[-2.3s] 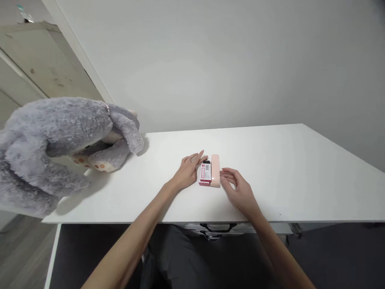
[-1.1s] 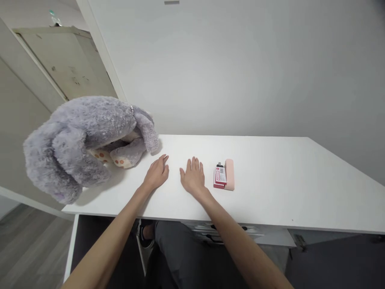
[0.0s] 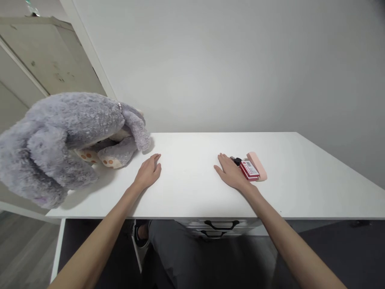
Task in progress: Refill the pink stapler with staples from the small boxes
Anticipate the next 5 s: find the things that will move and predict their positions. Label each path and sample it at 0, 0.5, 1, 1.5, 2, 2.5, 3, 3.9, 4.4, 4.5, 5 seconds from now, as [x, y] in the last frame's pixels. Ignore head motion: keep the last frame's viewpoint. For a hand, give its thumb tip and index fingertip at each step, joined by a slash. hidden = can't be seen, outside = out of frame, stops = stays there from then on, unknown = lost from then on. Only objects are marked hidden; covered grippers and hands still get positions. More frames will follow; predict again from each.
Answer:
pink stapler: [257, 166] [276, 159] [281, 159] stops
red and white staple box: [251, 169] [274, 165] [277, 163] stops
red and white staple box: [249, 173] [271, 169] [274, 166] stops
red and white staple box: [247, 176] [269, 173] [270, 169] stops
black-headed keys: [237, 161] [259, 159] [261, 157] stops
right hand: [215, 167]/[217, 156] [237, 165]/[236, 155] [239, 160]/[239, 151] [235, 163]/[235, 156] [222, 169]/[227, 158] [219, 172]/[224, 160] stops

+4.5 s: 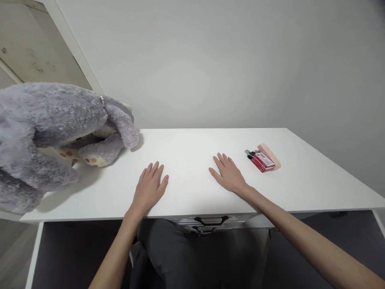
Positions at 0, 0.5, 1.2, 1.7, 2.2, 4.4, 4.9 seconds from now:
pink stapler: [269, 156] [269, 156] [269, 156] [269, 156] [269, 156] [202, 160] [202, 159]
red and white staple box: [265, 160] [265, 160] [265, 160] [265, 160] [265, 160] [196, 170] [196, 170]
red and white staple box: [262, 163] [262, 163] [262, 163] [262, 163] [262, 163] [197, 178] [197, 178]
red and white staple box: [259, 165] [259, 165] [259, 165] [259, 165] [259, 165] [197, 183] [198, 182]
black-headed keys: [251, 154] [251, 154] [251, 154] [251, 154] [251, 154] [189, 164] [189, 163]
right hand: [210, 169]/[214, 158] [210, 169]/[214, 158] [210, 169]/[215, 158] [210, 169]/[214, 158] [211, 170]/[214, 159] [203, 164]/[204, 152] [202, 158]/[198, 153]

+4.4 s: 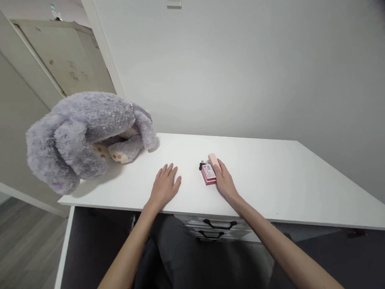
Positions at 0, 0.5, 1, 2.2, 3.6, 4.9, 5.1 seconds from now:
red and white staple box: [209, 172] [208, 172] [208, 171] [159, 170] stops
red and white staple box: [209, 179] [209, 179] [209, 179] [168, 164] stops
red and white staple box: [209, 183] [210, 183] [209, 181] [173, 158] stops
black-headed keys: [202, 165] [202, 165] [179, 152] stops
left hand: [179, 178]/[177, 169] [200, 185]/[197, 175] [211, 184]/[202, 168] [166, 176]/[158, 163] [201, 163]/[202, 160] [205, 167]/[196, 171] [206, 168]/[200, 171]
right hand: [216, 167]/[216, 156] [215, 161]/[210, 156] [222, 147]/[215, 150] [218, 151]/[213, 154] [208, 161]/[205, 157] [206, 164]/[205, 162] [206, 161]/[205, 161]

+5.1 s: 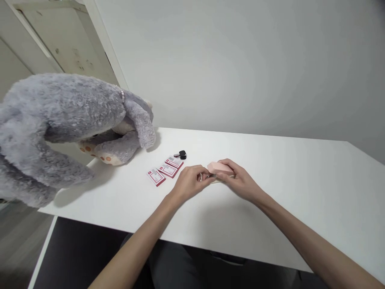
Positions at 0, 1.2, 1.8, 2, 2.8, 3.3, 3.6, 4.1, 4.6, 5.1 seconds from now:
pink stapler: [220, 169] [219, 172] [216, 175] [216, 176] [223, 164] [206, 155] [190, 148] stops
strip of metal staples: hidden hidden hidden [193, 163] [185, 166] [188, 166] [190, 166] [196, 169] hidden hidden
left hand: [215, 178]/[208, 182] [210, 181]/[213, 183] [207, 176]/[207, 175] [195, 163]/[193, 163] [191, 155]/[185, 166] [195, 158]/[189, 167] [191, 155]/[193, 162] [190, 154]/[205, 159] [188, 176]/[183, 163] [168, 189]/[151, 170]
right hand: [217, 172]/[215, 169] [221, 171]/[212, 168] [219, 174]/[212, 169] [219, 171]/[213, 167] [220, 164]/[222, 160] [208, 157]/[208, 143] [205, 156]/[204, 144] [197, 173]/[194, 166] [212, 156]/[209, 157] [202, 167]/[196, 168]

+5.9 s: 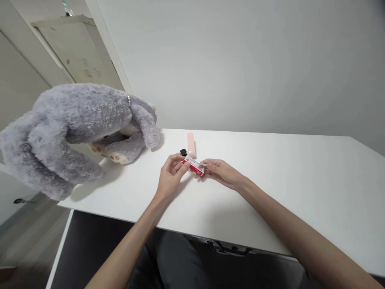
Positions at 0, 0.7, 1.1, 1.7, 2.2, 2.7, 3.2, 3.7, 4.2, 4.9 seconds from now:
red and white staple box: [194, 165] [192, 160] [191, 158] [196, 163] [190, 166] [164, 174] stops
left hand: [190, 163]/[185, 161] [190, 164]/[185, 166] [188, 162]/[182, 167] [193, 166]/[193, 155] [200, 175]/[187, 157] [170, 180]/[158, 169] [189, 191]/[187, 200] [202, 181]/[198, 188] stops
right hand: [207, 163]/[196, 169] [202, 161]/[200, 159] [208, 153]/[203, 152] [204, 162]/[199, 158] [203, 161]/[196, 164] [205, 157]/[201, 162] [198, 166]/[209, 177] [198, 166]/[212, 175] stops

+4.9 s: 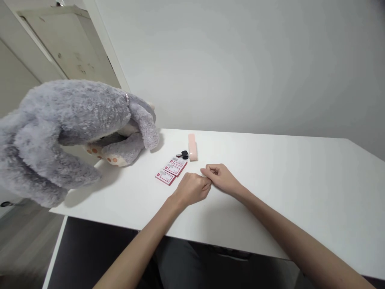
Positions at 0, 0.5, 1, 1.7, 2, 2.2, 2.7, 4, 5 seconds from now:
pink stapler: [192, 148] [192, 148] [192, 148] [194, 148] [222, 161] [241, 173] [246, 188] [236, 189] [231, 202]
left hand: [204, 185]/[199, 192] [204, 184]/[200, 192] [204, 186]/[202, 194] [202, 189]/[202, 196] [202, 190]/[202, 198] [201, 189]/[201, 198] [201, 189]/[199, 197] [206, 190]/[204, 199] [220, 203]/[218, 196]
right hand: [199, 169]/[216, 177] [200, 168]/[215, 179] [202, 165]/[205, 174] [192, 154]/[200, 148] [224, 167]/[228, 160] [247, 182]/[246, 172] [253, 196]/[252, 187] [247, 202]/[242, 192] [244, 210]/[235, 196]

